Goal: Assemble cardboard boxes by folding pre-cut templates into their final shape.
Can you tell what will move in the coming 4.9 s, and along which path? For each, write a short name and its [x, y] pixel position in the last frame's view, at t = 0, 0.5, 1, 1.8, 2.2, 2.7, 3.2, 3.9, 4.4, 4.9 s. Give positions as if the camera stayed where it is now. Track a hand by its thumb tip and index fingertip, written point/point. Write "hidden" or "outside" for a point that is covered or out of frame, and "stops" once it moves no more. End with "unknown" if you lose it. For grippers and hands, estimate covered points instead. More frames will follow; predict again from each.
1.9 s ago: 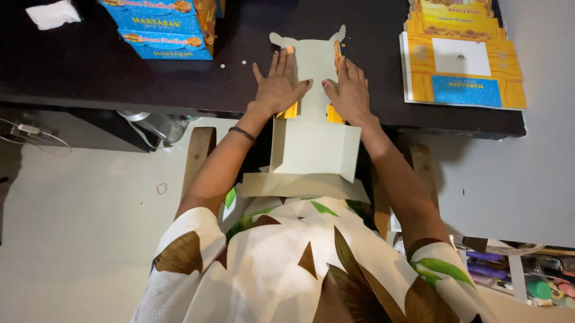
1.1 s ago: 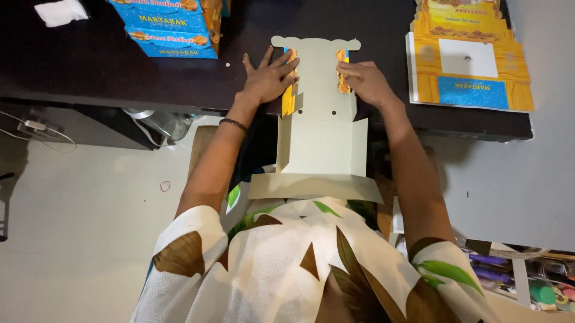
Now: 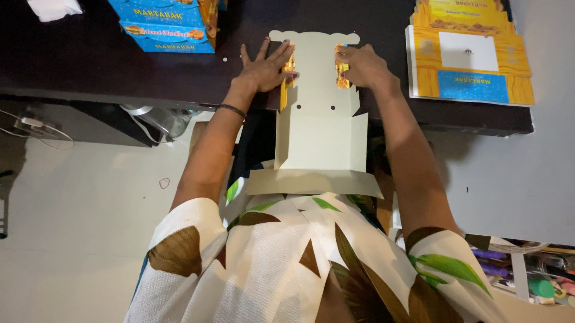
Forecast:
cardboard martabak box template: [316, 111] [316, 111] [316, 112] [318, 113] [322, 114] [320, 114] [320, 117] stops
left hand: [297, 72]/[293, 45] [298, 75]/[291, 42] [298, 76]/[281, 40] [288, 61]/[283, 28] [295, 58]/[287, 29] [293, 56]/[289, 35] [292, 58]/[302, 47] [316, 66]/[320, 50] [287, 61]/[290, 51] [264, 50]/[261, 37]
right hand: [347, 73]/[337, 54] [344, 74]/[338, 57] [346, 75]/[338, 58] [359, 68]/[351, 29] [334, 56]/[343, 24] [341, 54]/[346, 33] [353, 57]/[346, 53] [329, 65]/[327, 54] [330, 64]/[334, 49] [341, 41]/[337, 47]

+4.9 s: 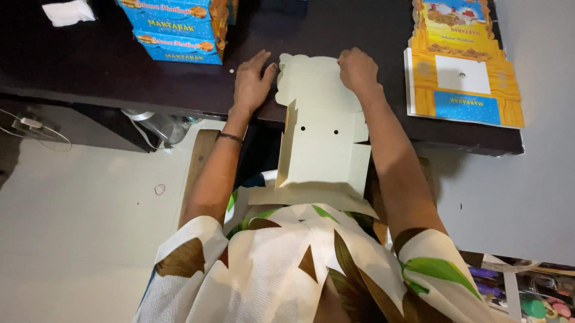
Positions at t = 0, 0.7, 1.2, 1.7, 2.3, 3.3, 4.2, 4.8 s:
cardboard martabak box template: [321, 135] [319, 137] [320, 137] [330, 109] [320, 79] [328, 81] [334, 79] [333, 76]
left hand: [273, 66]/[270, 53] [283, 102]/[266, 134] [285, 152]/[265, 162] [285, 97]/[262, 104] [275, 82]/[272, 77] [285, 104]/[296, 88] [285, 109]/[293, 94] [298, 106]/[305, 84]
right hand: [345, 61]/[342, 66] [345, 61]/[355, 59] [341, 75]/[344, 78] [400, 82]/[397, 74] [338, 138]/[330, 107] [307, 143]/[304, 127] [312, 110]/[324, 113] [307, 117]/[305, 87]

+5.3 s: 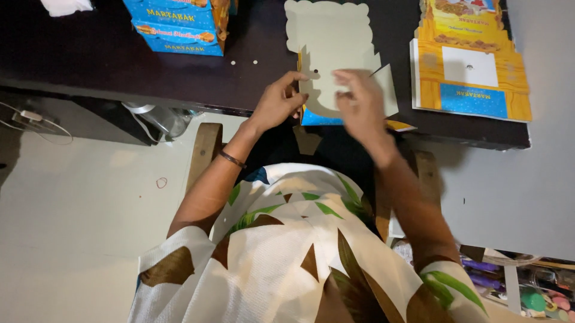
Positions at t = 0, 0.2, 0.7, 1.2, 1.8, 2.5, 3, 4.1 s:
cardboard martabak box template: [332, 68] [334, 66] [325, 66] [320, 71] [321, 65] [329, 60] [329, 61] [330, 64]
left hand: [304, 97]/[307, 78] [295, 91]/[300, 72] [347, 113]/[339, 88] [354, 145]/[351, 142] [337, 105]/[329, 105] [345, 92]/[341, 103] [345, 95]/[347, 97] [344, 97]/[339, 101]
right hand: [339, 96]/[332, 73] [383, 91]/[386, 73] [370, 106]/[364, 102] [366, 116]/[360, 105] [361, 118]/[358, 98] [351, 106]/[356, 91] stops

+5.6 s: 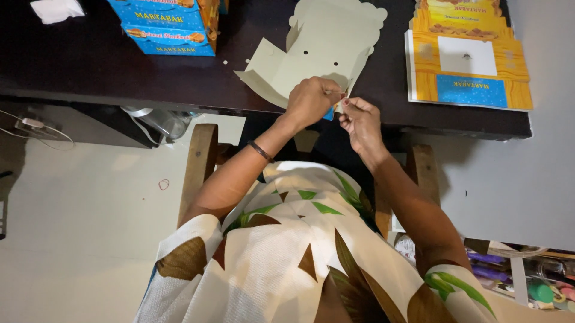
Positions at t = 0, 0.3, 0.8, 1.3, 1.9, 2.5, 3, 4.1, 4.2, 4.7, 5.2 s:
left hand: [341, 95]/[345, 94] [339, 93]/[343, 95] [341, 96]/[347, 95] [340, 99]/[341, 96] [332, 102]/[331, 105] [334, 110]/[332, 111] [333, 107]/[335, 107] [338, 113]/[336, 110] [338, 113]/[335, 110] stops

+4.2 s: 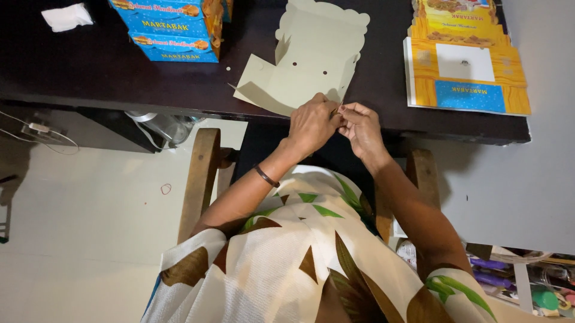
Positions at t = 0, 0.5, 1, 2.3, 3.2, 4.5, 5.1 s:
cardboard martabak box template: [310, 69] [309, 68] [309, 66] [315, 64] [333, 80] [293, 84] [295, 83]
left hand: [338, 117]/[336, 115] [337, 119]/[334, 115] [339, 118]/[332, 117] [344, 123]/[336, 115] [275, 107]/[290, 99] [307, 121]/[303, 124] [320, 125]/[318, 125]
right hand: [340, 110]/[339, 111] [341, 109]/[340, 111] [343, 100]/[341, 113] [346, 106]/[345, 117] [395, 104]/[399, 112] [370, 122]/[373, 91] [353, 115]/[354, 116]

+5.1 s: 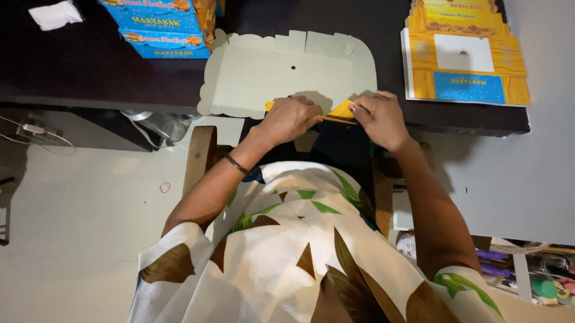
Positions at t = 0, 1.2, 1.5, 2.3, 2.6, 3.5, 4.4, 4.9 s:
left hand: [318, 119]/[315, 119] [321, 108]/[320, 106] [322, 104]/[322, 105] [319, 115]/[325, 113] [320, 119]/[323, 120] [338, 115]/[338, 112] [339, 119]/[333, 115] [339, 99]/[344, 94]
right hand: [351, 108]/[352, 109] [372, 120]/[376, 119] [356, 119]/[355, 117] [371, 102]/[373, 100] [362, 103]/[369, 103] [358, 103]/[350, 92] [352, 102]/[341, 96] [390, 86]/[392, 73]

